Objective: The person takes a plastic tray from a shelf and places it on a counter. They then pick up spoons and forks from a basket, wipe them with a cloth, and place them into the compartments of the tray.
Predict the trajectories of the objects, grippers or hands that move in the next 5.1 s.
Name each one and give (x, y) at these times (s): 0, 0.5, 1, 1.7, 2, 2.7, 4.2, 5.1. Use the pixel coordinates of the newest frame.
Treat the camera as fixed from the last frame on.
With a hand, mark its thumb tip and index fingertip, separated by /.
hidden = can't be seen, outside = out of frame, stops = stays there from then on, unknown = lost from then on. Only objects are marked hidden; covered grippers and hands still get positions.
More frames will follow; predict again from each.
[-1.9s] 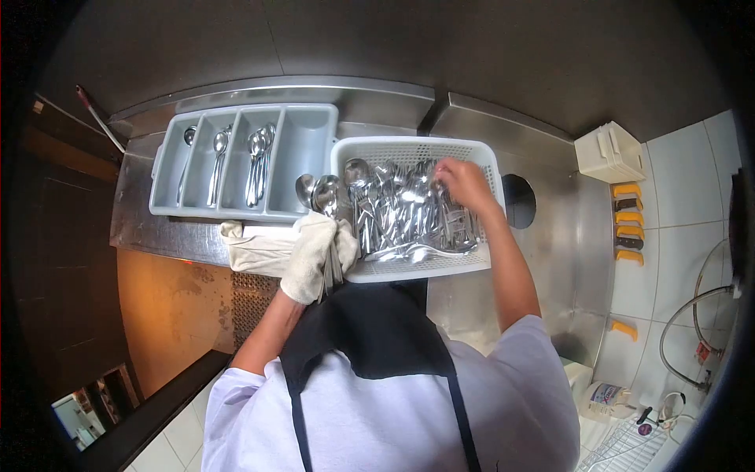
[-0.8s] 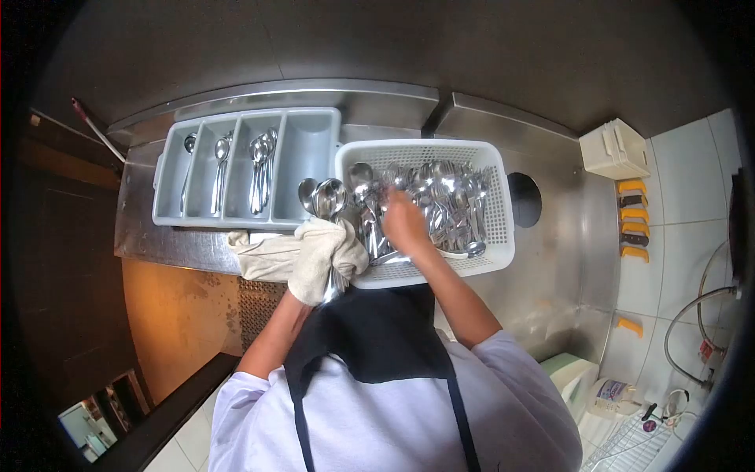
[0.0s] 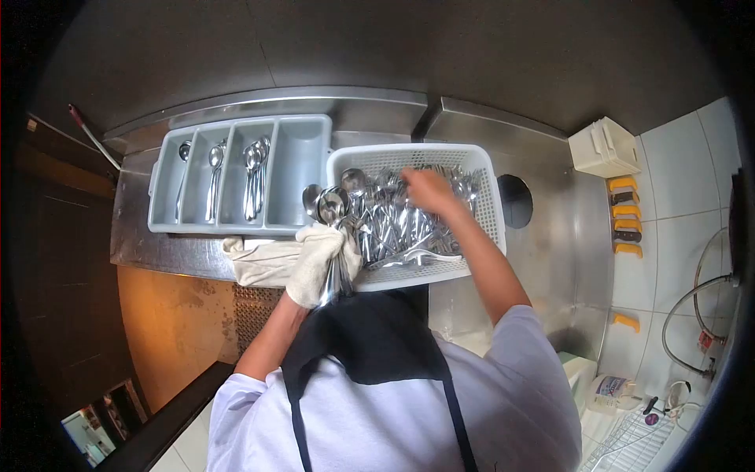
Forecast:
left hand: (333, 236)/(343, 232) (339, 238)/(343, 236) (345, 235)/(338, 238) (346, 242)/(335, 257) (351, 241)/(337, 254) (352, 253)/(341, 266) (327, 234)/(323, 240) (360, 262)/(352, 276)
right hand: (408, 191)/(407, 178) (400, 192)/(410, 182) (408, 151)/(413, 145) (397, 186)/(405, 177) (376, 222)/(376, 206) (393, 178)/(393, 174) (448, 133)/(445, 128) (406, 179)/(403, 177)

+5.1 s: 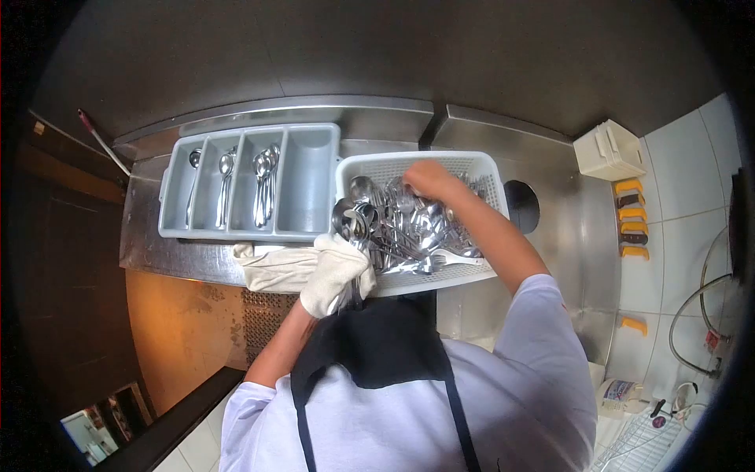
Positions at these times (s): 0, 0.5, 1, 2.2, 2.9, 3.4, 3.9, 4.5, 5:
bunch of metal spoons: (352, 231) (345, 228) (347, 217) (331, 238) (323, 244) (330, 243) (326, 242) (333, 237) (326, 233)
left hand: (369, 267)/(361, 281) (361, 256)/(353, 275) (354, 242)/(353, 241) (336, 261)/(342, 255) (337, 267)/(337, 274) (341, 268)/(349, 269) (337, 275)/(338, 276) (350, 254)/(351, 258) (319, 242)/(327, 244)
right hand: (414, 187)/(411, 184) (430, 185)/(422, 177) (458, 152)/(457, 146) (410, 221)/(410, 216) (396, 245)/(395, 238) (405, 212)/(416, 201) (444, 179)/(458, 155) (411, 198)/(417, 182) (458, 163)/(456, 156)

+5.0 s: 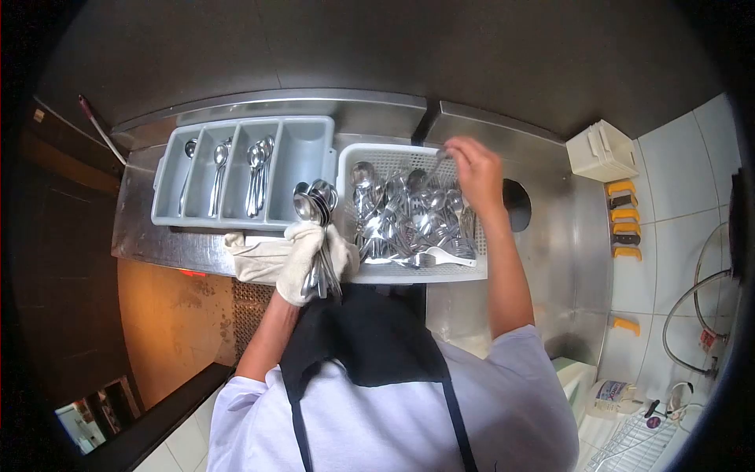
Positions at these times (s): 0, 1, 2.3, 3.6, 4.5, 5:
white wiping cloth: (289, 261) (303, 259) (294, 260) (319, 258) (250, 276) (238, 297)
bunch of metal spoons: (316, 221) (331, 220) (315, 225) (360, 225) (165, 233) (81, 323)
left hand: (309, 229)/(317, 231) (340, 245)/(347, 239) (323, 250)/(326, 246) (364, 230)/(367, 232) (171, 260)/(189, 223) (116, 335)/(84, 318)
right hand: (449, 154)/(447, 147) (464, 177)/(462, 172) (413, 189)/(418, 185) (389, 200)/(383, 205) (327, 318)/(318, 291) (335, 279)/(334, 273)

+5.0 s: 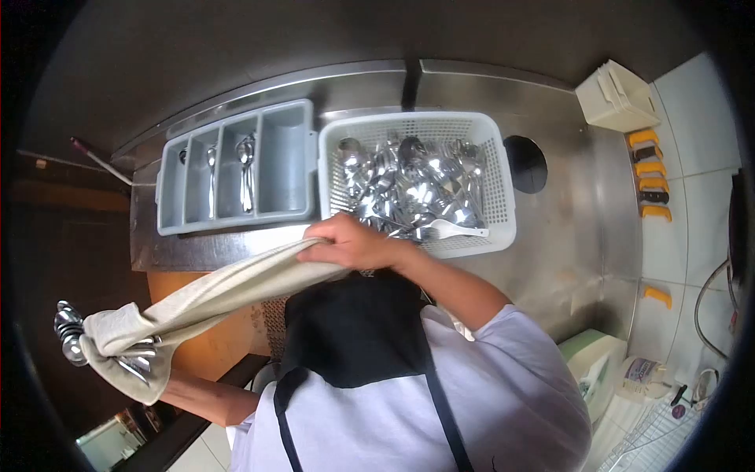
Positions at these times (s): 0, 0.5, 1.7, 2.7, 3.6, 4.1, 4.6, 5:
white wiping cloth: (206, 301) (223, 265) (184, 252) (198, 250) (198, 254) (191, 253) (187, 271) (177, 265)
bunch of metal spoons: (85, 340) (133, 284) (169, 230) (177, 234) (179, 232) (180, 235) (168, 249) (165, 251)
metal spoon: hidden hidden hidden hidden hidden hidden (186, 204) (164, 191)
left hand: (112, 345)/(88, 335) (141, 285)/(145, 288) (185, 252)/(191, 257) (199, 262)/(195, 270) (196, 255)/(195, 261) (198, 259)/(201, 268) (190, 277)/(188, 278) (183, 267)/(184, 261)
right hand: (305, 271)/(309, 264) (302, 206)/(286, 198) (195, 214)/(192, 210) (215, 214)/(211, 211) (215, 224)/(208, 222) (194, 220)/(194, 216) (192, 228)/(193, 229) (178, 239)/(179, 236)

